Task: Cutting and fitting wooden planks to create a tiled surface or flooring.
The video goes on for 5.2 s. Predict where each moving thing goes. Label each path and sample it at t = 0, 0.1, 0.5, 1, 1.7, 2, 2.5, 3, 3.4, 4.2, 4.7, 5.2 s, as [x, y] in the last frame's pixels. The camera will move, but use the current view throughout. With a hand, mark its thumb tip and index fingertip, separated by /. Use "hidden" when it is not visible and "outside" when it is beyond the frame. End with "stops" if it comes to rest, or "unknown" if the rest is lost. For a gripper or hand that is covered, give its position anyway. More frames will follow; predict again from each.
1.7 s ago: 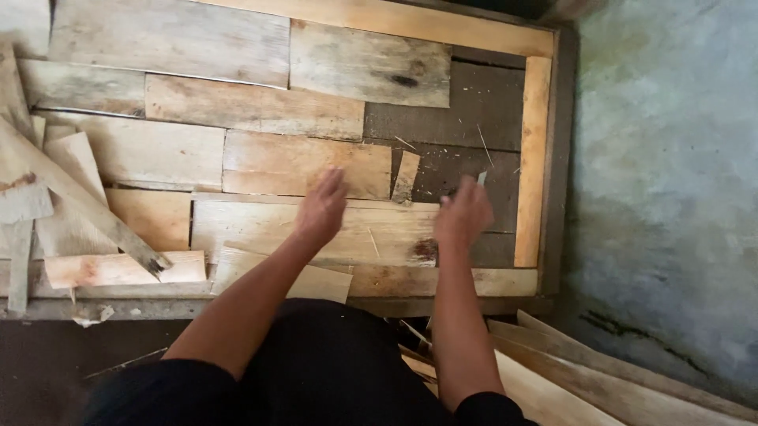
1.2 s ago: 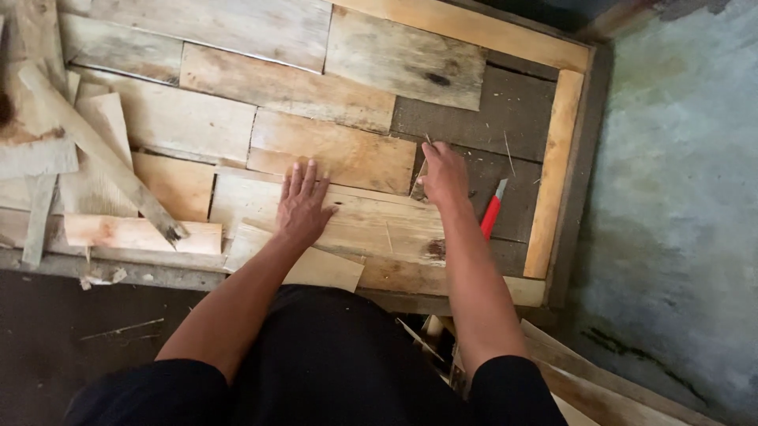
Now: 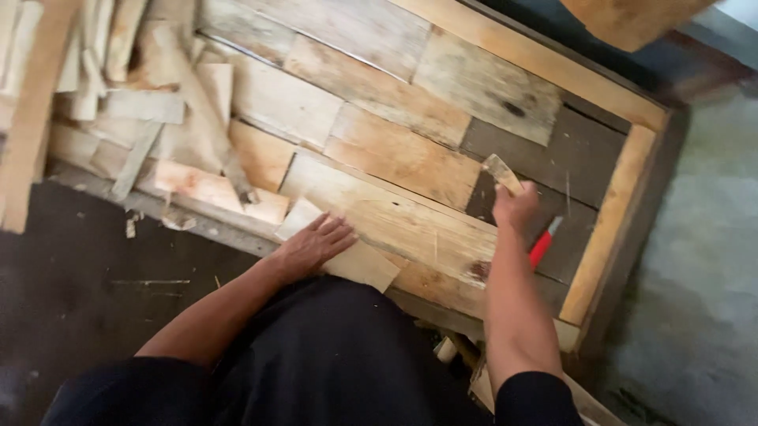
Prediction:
red utility knife: [544, 244] [544, 244] [544, 244] [544, 244] [544, 244] [544, 244] [544, 244] [544, 244] [544, 244] [544, 244] [544, 244] [536, 257]
small narrow veneer offcut: [503, 175] [508, 176] [476, 187] [212, 242] [78, 221] hidden hidden hidden hidden hidden hidden hidden
wide veneer sheet with a knot and ragged end: hidden hidden hidden hidden [173, 35] [173, 35] [173, 35] [173, 35] [116, 10] [103, 19] [308, 131] [330, 149]
pale rectangular veneer piece: [340, 246] [340, 246] [359, 226] [346, 223] stops
long narrow wood strip with a dark tip: [205, 112] [205, 112] [205, 112] [205, 112] [205, 112] [205, 112] [200, 124] [207, 125] [141, 68] [255, 90] stops
short tan veneer scrap: [124, 33] [124, 33] [124, 33] [124, 33] [124, 33] [124, 33] [144, 49] [166, 54] stops
left hand: [326, 270]/[357, 234] [330, 262]/[359, 232] [342, 247]/[365, 205] [231, 247]/[234, 243] [62, 226]/[56, 231] [149, 129]/[147, 126] [128, 92]/[134, 87] [186, 130]/[154, 110] [87, 69]/[111, 93] [2, 97]/[27, 103] [200, 148]/[203, 155] [239, 157]/[244, 161]
right hand: [499, 189]/[513, 188] [500, 189]/[516, 189] [473, 208]/[478, 205] [288, 239]/[288, 222] [308, 229]/[310, 222] [317, 234]/[321, 226] [334, 240]/[339, 233] [333, 239]/[339, 230] [336, 239]/[340, 230] [339, 234]/[344, 228] [383, 230]/[385, 227] [510, 270]/[536, 269]

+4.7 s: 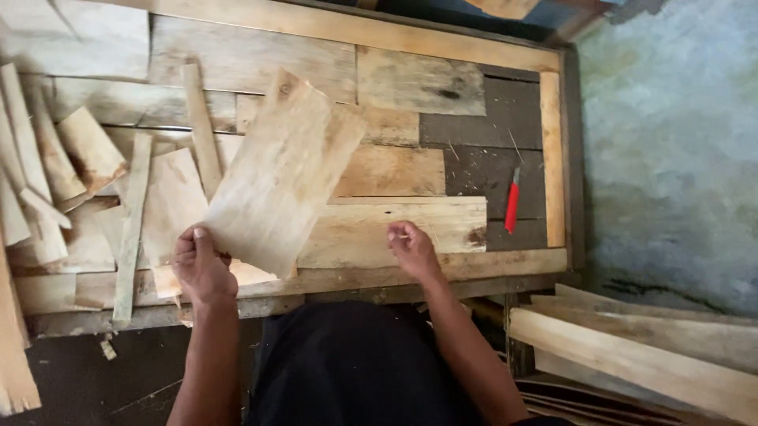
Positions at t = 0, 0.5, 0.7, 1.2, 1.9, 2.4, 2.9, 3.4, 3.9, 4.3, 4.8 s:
red utility knife: [513, 202] [523, 202] [525, 195] [530, 191] [513, 186] [554, 206] [576, 212] [576, 198] [573, 193] stops
wide veneer sheet with a knot and ragged end: [282, 173] [308, 180] [339, 187] [412, 199] [411, 193] [465, 200] [490, 202] [499, 189] stops
left hand: [196, 227]/[203, 232] [233, 221]/[240, 223] [269, 215]/[277, 216] [348, 196]/[352, 196] [358, 164]/[359, 166] [413, 186]/[407, 168] [433, 199]/[435, 191] [451, 199]/[454, 172] [453, 202]/[456, 173] [455, 205]/[459, 175] [453, 208]/[458, 182]
right hand: [390, 234]/[389, 230] [503, 223]/[522, 214] [508, 212]/[525, 207] [511, 214]/[526, 207] [483, 203]/[482, 202] [523, 220]/[524, 217] [545, 225]/[545, 223] [549, 213]/[550, 209] [547, 207]/[548, 203] stops

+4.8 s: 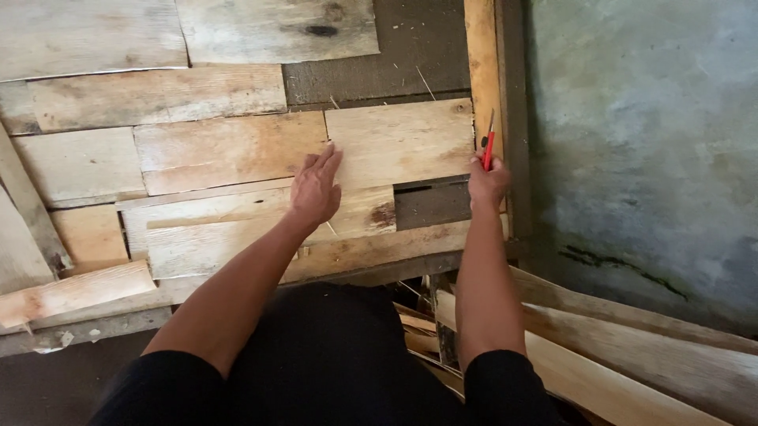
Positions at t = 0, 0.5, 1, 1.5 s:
red utility knife: [489, 146] [488, 143] [489, 143] [519, 147]
left hand: [333, 189]/[337, 153] [343, 196]/[340, 160] [343, 195]/[340, 160] [354, 207]/[344, 171]
right hand: [474, 158]/[476, 155] [472, 155]/[477, 153] [472, 156]/[478, 155] [503, 150]/[509, 149]

